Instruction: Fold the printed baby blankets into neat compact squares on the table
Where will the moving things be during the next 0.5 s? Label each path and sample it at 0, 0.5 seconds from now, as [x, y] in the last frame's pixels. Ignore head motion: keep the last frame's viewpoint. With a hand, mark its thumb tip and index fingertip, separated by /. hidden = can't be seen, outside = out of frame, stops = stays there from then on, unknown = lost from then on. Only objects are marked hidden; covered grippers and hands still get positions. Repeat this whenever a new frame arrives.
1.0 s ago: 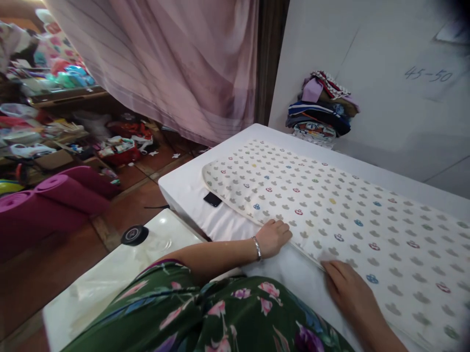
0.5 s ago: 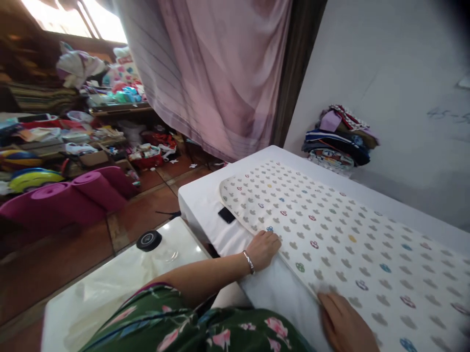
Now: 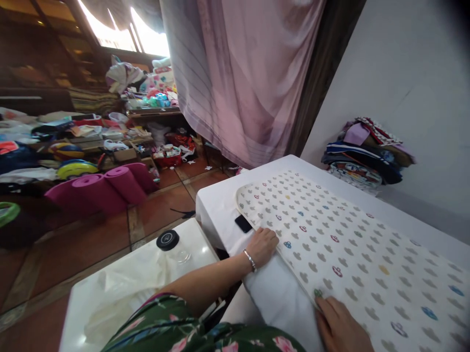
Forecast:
left hand: [275, 246]/[275, 248] [266, 235]/[266, 239]
right hand: [317, 311]/[313, 301] [304, 289]/[296, 283]

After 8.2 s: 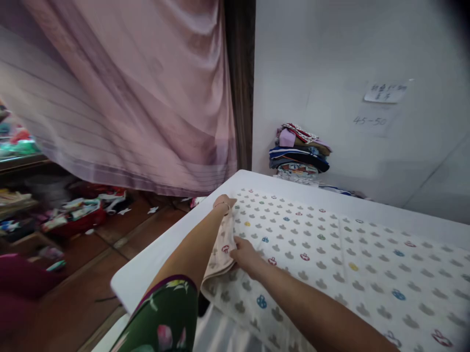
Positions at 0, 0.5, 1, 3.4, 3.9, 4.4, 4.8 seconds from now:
cream mushroom-print baby blanket: [345, 269] [350, 271] [417, 316] outside outside outside outside
right hand: [230, 257]/[221, 245] [235, 259]/[226, 247] [344, 306]/[321, 273] unknown

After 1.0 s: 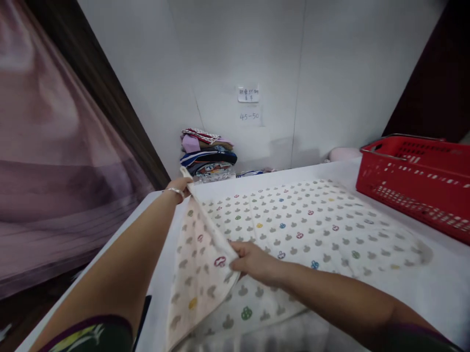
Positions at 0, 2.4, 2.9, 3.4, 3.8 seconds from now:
cream mushroom-print baby blanket: [279, 240] [325, 230] [322, 231] [328, 238] [322, 232]
left hand: [193, 170]/[195, 174] [271, 272]/[263, 258] [296, 314]/[281, 276] [298, 302]/[296, 277] [285, 301]/[290, 278]
right hand: [234, 271]/[217, 258] [425, 252]/[421, 239] [426, 240]/[424, 230] unknown

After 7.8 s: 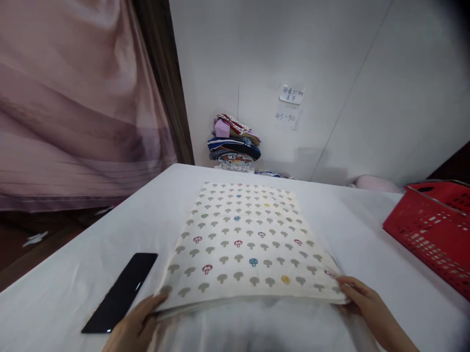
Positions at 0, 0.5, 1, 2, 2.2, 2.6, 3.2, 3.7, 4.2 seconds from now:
cream mushroom-print baby blanket: [248, 239] [251, 251] [252, 252] [249, 245] [248, 243] stops
left hand: [151, 311]/[164, 292] [140, 347]/[159, 322] [189, 292]/[190, 268] [235, 251]/[236, 234] stops
right hand: [342, 283]/[338, 282] [345, 310]/[341, 306] [319, 284]/[313, 268] [299, 198]/[299, 198] [294, 198]/[296, 198] [295, 200]/[292, 196] [292, 203]/[288, 200] [292, 198]/[293, 197] unknown

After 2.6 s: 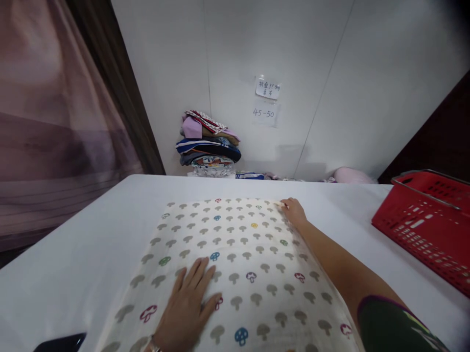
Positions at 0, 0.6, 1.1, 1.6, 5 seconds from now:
left hand: [215, 298]/[216, 268] [215, 297]/[216, 268] [215, 297]/[215, 268] [215, 297]/[216, 268] [179, 202]/[175, 207]

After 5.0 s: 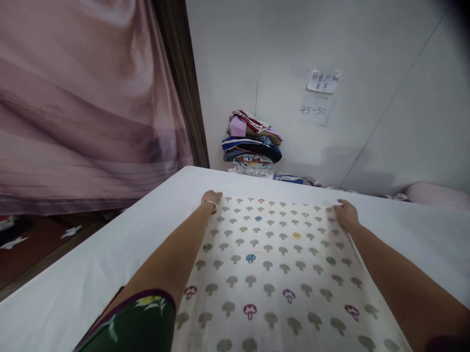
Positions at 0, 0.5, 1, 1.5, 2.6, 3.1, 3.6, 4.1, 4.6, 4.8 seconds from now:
cream mushroom-print baby blanket: [270, 279] [270, 280] [267, 274] [266, 274] [269, 320] [265, 299] [267, 311] [266, 301] [266, 300] [261, 287]
left hand: [221, 193]/[216, 197] [227, 196]/[221, 191] [229, 211]/[226, 200] [224, 235]/[225, 219] outside outside outside outside outside outside
right hand: [334, 207]/[336, 202] [322, 207]/[323, 198] [314, 216]/[320, 207] [321, 242]/[329, 228] outside/[423, 346] outside outside outside outside outside

